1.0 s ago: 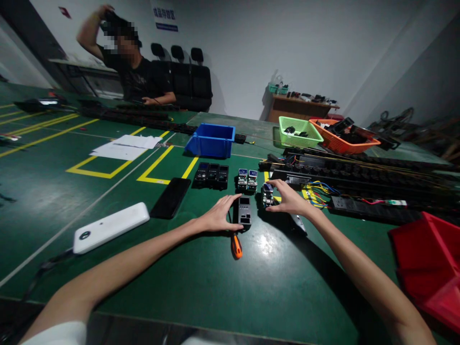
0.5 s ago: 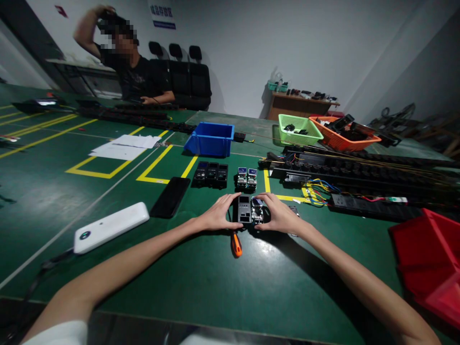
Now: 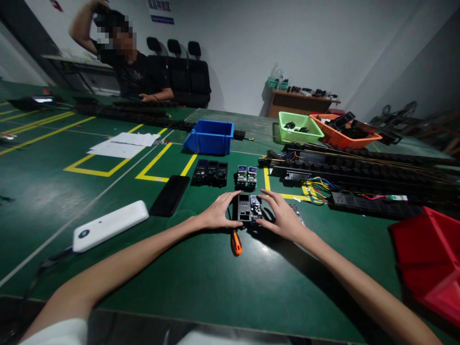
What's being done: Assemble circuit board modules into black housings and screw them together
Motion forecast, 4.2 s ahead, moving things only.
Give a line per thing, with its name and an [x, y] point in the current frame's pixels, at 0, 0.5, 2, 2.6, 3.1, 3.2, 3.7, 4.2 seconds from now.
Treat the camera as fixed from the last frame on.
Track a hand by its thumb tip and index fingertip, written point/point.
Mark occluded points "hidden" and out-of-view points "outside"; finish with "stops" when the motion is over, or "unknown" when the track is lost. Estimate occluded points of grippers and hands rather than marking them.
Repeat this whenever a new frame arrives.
black plastic housing: [244, 208] [244, 208] [242, 206] [230, 202] [231, 195] [232, 196] [231, 204] [231, 204]
black housing cover plate: hidden [292, 212] [263, 219] stops
left hand: [242, 226]/[242, 192] [242, 226]/[242, 192] [241, 225]/[240, 187] [238, 218]/[229, 178] [231, 203]/[235, 184] [229, 204]/[236, 187] [233, 205]/[239, 201] [231, 204]/[239, 200]
right hand: [260, 220]/[259, 198] [287, 218]/[289, 208] [233, 257]/[233, 242] [255, 230]/[257, 192] [253, 225]/[258, 191] [252, 225]/[259, 190] [249, 222]/[260, 197] [247, 227]/[255, 198]

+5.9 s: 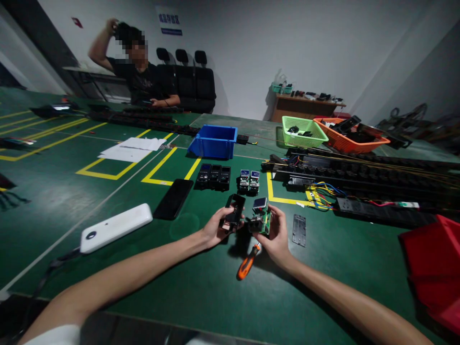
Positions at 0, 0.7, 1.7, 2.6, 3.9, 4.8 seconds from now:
circuit board module with display: [260, 217] [251, 220] [250, 218] [249, 215] stops
right hand: [254, 233]/[268, 208] [248, 237]/[260, 211] [249, 232]/[260, 208] [250, 232]/[257, 200] [249, 232]/[257, 208] [249, 231]/[254, 208]

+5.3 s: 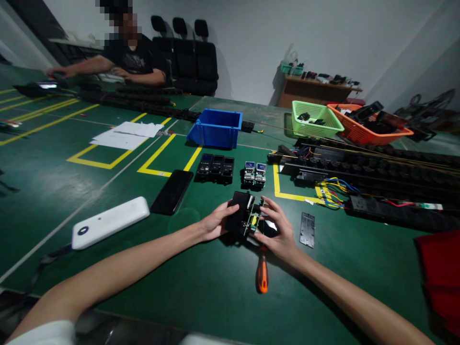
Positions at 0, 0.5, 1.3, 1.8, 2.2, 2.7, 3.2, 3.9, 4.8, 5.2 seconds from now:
left hand: [240, 207]/[246, 202] [241, 207]/[246, 201] [243, 212]/[249, 201] [244, 212]/[249, 202] [243, 210]/[248, 201] [246, 224]/[251, 204] [247, 226]/[252, 205] [247, 226]/[252, 207] [248, 228]/[252, 207] [248, 230]/[253, 208]

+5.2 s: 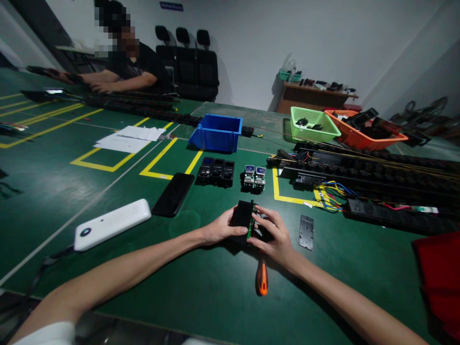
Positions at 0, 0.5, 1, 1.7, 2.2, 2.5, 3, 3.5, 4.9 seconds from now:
black plastic housing: [241, 219] [239, 219] [240, 219] [241, 221] [242, 222] [245, 227] [250, 223] [253, 220] [250, 212]
circuit board module with display: [250, 224] [247, 223] [241, 218] [241, 221] [242, 221] [247, 227] [254, 229] [255, 224] [250, 211]
left hand: [248, 231]/[253, 210] [248, 231]/[253, 217] [245, 223]/[249, 206] [246, 226]/[250, 208] [247, 227]/[251, 209] [248, 237]/[253, 217] [251, 242]/[256, 216] [250, 236]/[254, 213] [245, 215]/[248, 203]
right hand: [251, 239]/[252, 215] [250, 239]/[249, 216] [255, 233]/[249, 216] [254, 234]/[248, 215] [255, 234]/[251, 216] [256, 234]/[258, 209] [263, 230]/[265, 211] [268, 220]/[268, 208] [266, 217]/[265, 199]

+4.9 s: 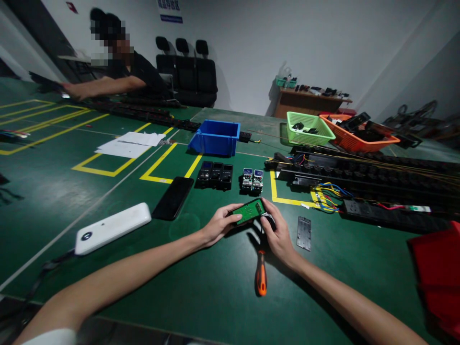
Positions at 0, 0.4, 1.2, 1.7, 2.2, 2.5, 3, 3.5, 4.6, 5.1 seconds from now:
black plastic housing: [248, 213] [242, 203] [246, 198] [246, 201] stops
circuit board module with display: [248, 212] [242, 202] [246, 196] [246, 201] stops
left hand: [243, 216]/[246, 205] [240, 209]/[245, 201] [248, 206]/[246, 194] stops
right hand: [264, 218]/[262, 201] [256, 225]/[253, 205] [251, 228]/[249, 207] [251, 228]/[248, 207] [251, 228]/[248, 208] [250, 229]/[247, 208] [249, 233]/[244, 212] [248, 233]/[243, 212] [269, 225]/[262, 207] [274, 247]/[258, 213]

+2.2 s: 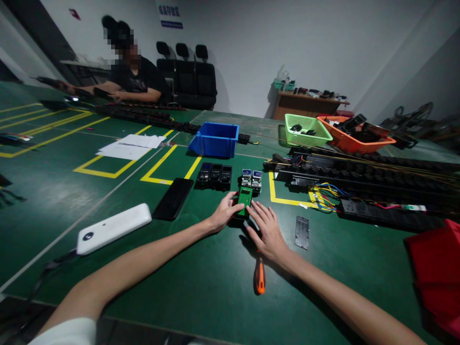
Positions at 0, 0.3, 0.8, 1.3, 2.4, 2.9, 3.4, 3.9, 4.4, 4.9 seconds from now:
black housing cover plate: hidden hidden hidden hidden [270, 217] [270, 226] [265, 219] [259, 211] [252, 208] [252, 208]
left hand: [245, 205]/[245, 195] [245, 204]/[244, 195] [245, 204]/[243, 194] [245, 205]/[243, 194] [246, 204]/[243, 192] [245, 203]/[244, 192] [246, 205]/[244, 193] [247, 206]/[245, 191] [248, 213]/[244, 190] [250, 217]/[244, 190]
right hand: [250, 228]/[246, 207] [249, 228]/[246, 208] [247, 232]/[243, 211] [247, 232]/[242, 212] [268, 224]/[261, 207] [273, 246]/[257, 213] [268, 230]/[260, 203] [263, 228]/[261, 203] [260, 227]/[252, 205] [251, 228]/[251, 205]

